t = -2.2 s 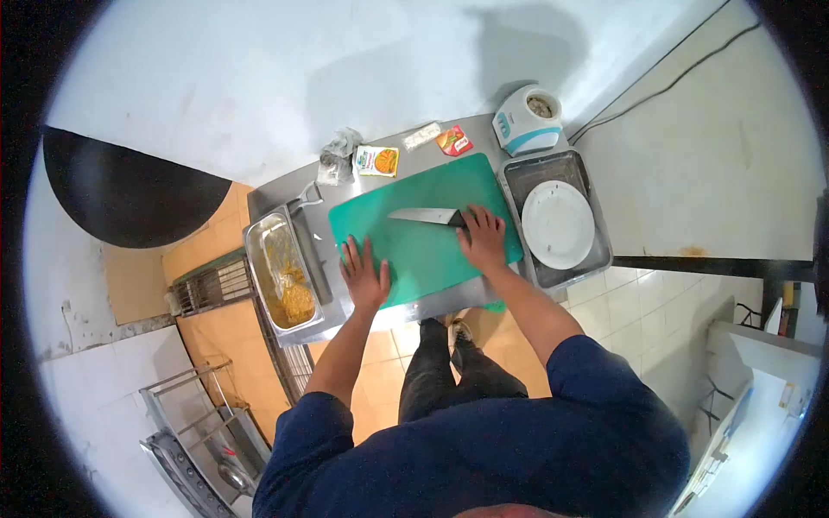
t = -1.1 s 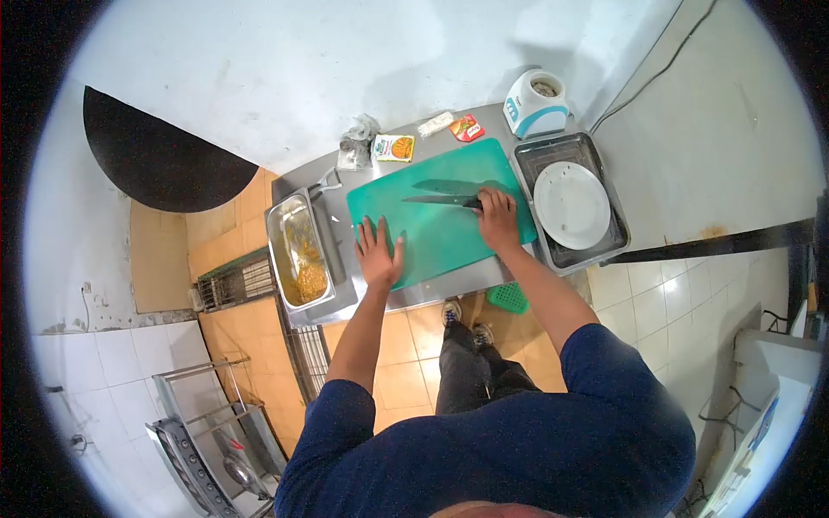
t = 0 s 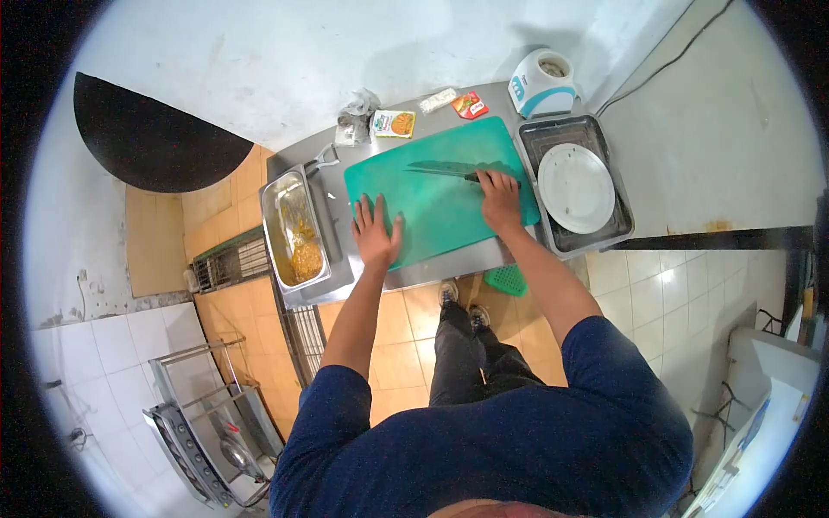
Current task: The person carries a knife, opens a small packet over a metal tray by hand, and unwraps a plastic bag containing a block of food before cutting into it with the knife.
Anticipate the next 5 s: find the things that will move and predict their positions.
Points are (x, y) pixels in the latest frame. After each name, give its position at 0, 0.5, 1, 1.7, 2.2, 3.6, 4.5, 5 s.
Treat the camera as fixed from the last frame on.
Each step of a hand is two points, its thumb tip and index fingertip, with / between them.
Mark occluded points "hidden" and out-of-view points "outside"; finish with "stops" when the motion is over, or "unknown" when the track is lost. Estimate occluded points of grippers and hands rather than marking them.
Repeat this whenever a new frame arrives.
black-handled kitchen knife: (457, 170) (453, 169) (486, 212) (575, 393) (579, 450) (671, 444) (695, 463) (699, 482)
right hand: (488, 192)/(480, 173) (487, 190)/(483, 172) (508, 253)/(520, 235) (570, 391)/(564, 398) (559, 454)/(555, 457) (658, 442)/(655, 443) (691, 468)/(686, 471) (693, 479)/(689, 482)

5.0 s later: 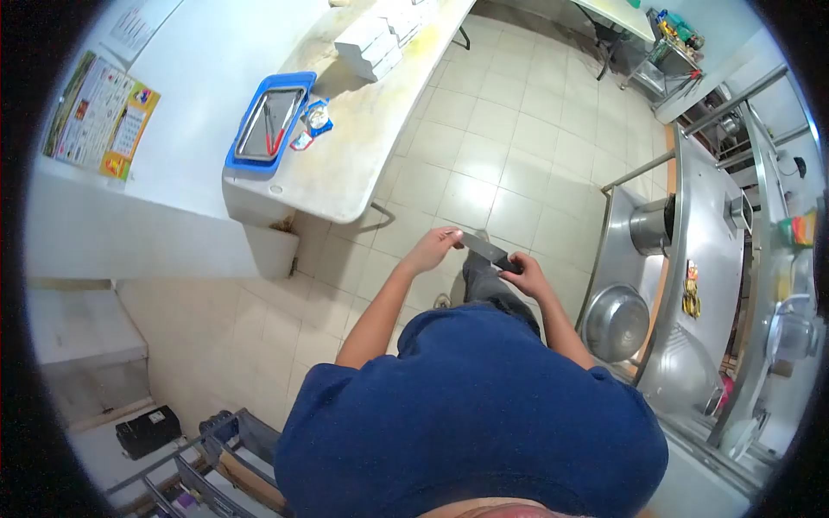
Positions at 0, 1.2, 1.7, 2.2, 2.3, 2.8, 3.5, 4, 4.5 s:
black-handled kitchen knife: (490, 253) (488, 71) (471, 11) (469, 18) (469, 14) (489, 0) outside outside outside
left hand: (459, 234)/(464, 239) (411, 36)/(407, 31) (418, 25)/(418, 22) (429, 61)/(425, 61) (431, 55)/(429, 57) (465, 24)/(463, 25) outside outside outside
right hand: (499, 273)/(510, 266) (489, 83)/(492, 93) (474, 23)/(476, 27) (473, 26)/(478, 33) (474, 22)/(477, 28) (498, 7)/(500, 11) (494, 2)/(494, 1) outside outside

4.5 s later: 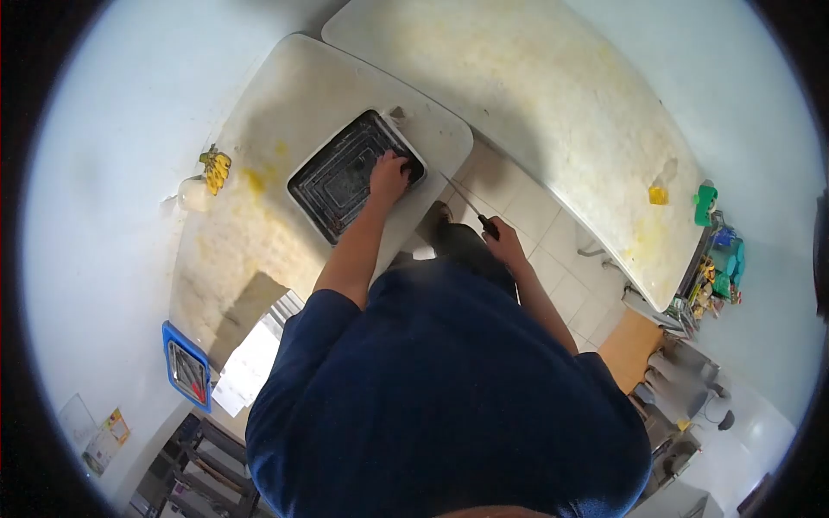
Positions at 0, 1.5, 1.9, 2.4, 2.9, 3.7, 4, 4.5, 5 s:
black-handled kitchen knife: (471, 207) (390, 197) (375, 203) stops
left hand: (406, 172)/(404, 161) (348, 204)/(344, 202) (351, 204)/(348, 201) (349, 204)/(349, 199) (360, 215)/(351, 198) (366, 216)/(350, 197) stops
right hand: (484, 235)/(488, 227) (414, 220)/(414, 205) (404, 220)/(391, 201) (399, 216)/(388, 200) stops

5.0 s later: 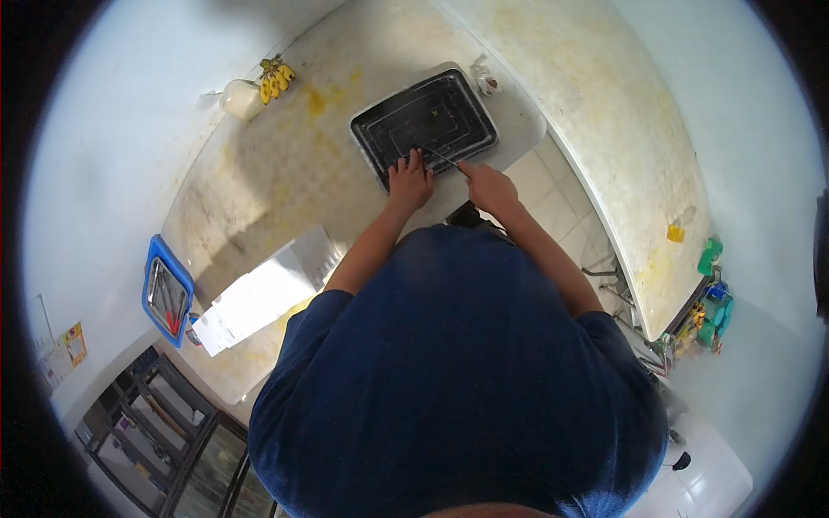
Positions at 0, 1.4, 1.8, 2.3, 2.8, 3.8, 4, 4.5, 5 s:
black-handled kitchen knife: (448, 159) (471, 154) (471, 149) (466, 146) (468, 148) (461, 153) (474, 155) (473, 164) (457, 156)
small dark piece of food: (424, 154) (418, 150) (429, 118) (412, 51) outside (398, 121) (406, 136) (424, 126) (407, 140)
left hand: (430, 173)/(417, 150) (426, 156)/(420, 146) (423, 121)/(422, 110) (402, 63)/(397, 33) outside (408, 122)/(403, 117) (413, 137)/(411, 130) (427, 130)/(425, 126) (413, 137)/(410, 136)
right hand: (470, 181)/(462, 163) (488, 182)/(488, 163) (487, 176)/(487, 156) (487, 178)/(486, 157) (486, 176)/(485, 156) (480, 174)/(478, 163) (489, 178)/(488, 165) (486, 190)/(487, 174) (476, 179)/(472, 158)

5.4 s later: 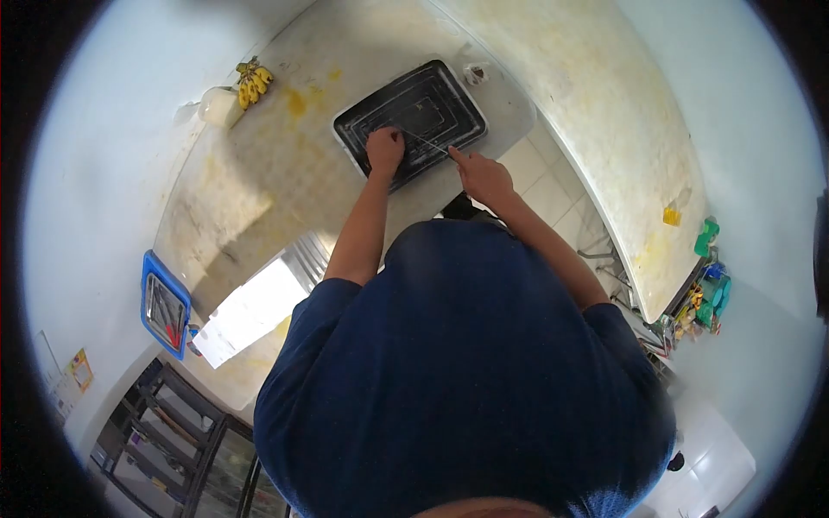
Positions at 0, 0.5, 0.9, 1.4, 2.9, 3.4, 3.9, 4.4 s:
small dark piece of food: (396, 136) (394, 133) (393, 133) hidden (405, 151) (405, 151) (406, 150) (403, 144)
left hand: (399, 134)/(396, 132) (396, 134)/(382, 125) (396, 135)/(380, 126) (387, 132)/(387, 127) (394, 166)/(406, 143) (389, 172)/(407, 144) (392, 170)/(407, 144) (393, 157)/(398, 137)

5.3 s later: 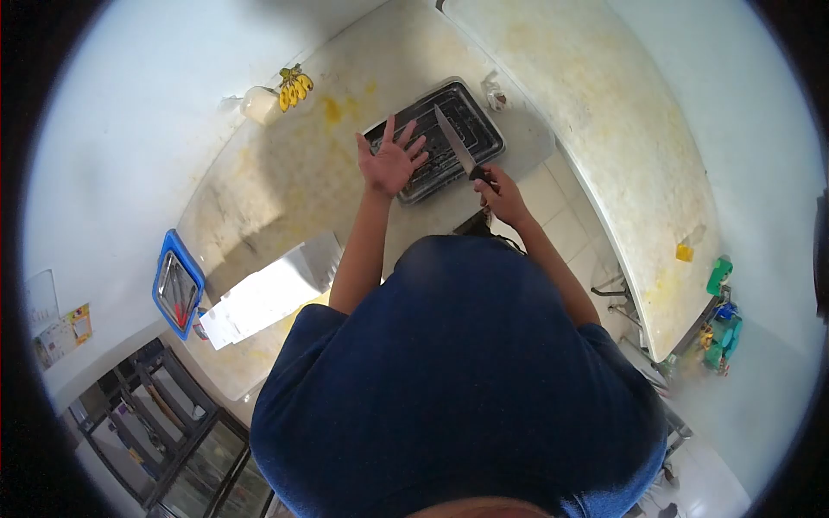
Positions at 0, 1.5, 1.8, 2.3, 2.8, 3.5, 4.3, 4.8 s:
black-handled kitchen knife: (461, 150) (464, 127) (474, 134) (467, 140) (494, 124) (446, 162) (459, 160) (471, 144)
left hand: (357, 134)/(402, 118) (422, 123)/(412, 121) (386, 119)/(420, 123) (381, 127)/(427, 128) (373, 124)/(404, 115) (351, 130)/(392, 99) (391, 110)/(444, 96) (376, 149)/(413, 138)
right hand: (477, 180)/(477, 173) (478, 157)/(478, 159) (482, 164)/(488, 164) (482, 171)/(483, 168) (495, 161)/(499, 152) (476, 192)/(458, 169) (473, 189)/(463, 196) (487, 190)/(492, 176)

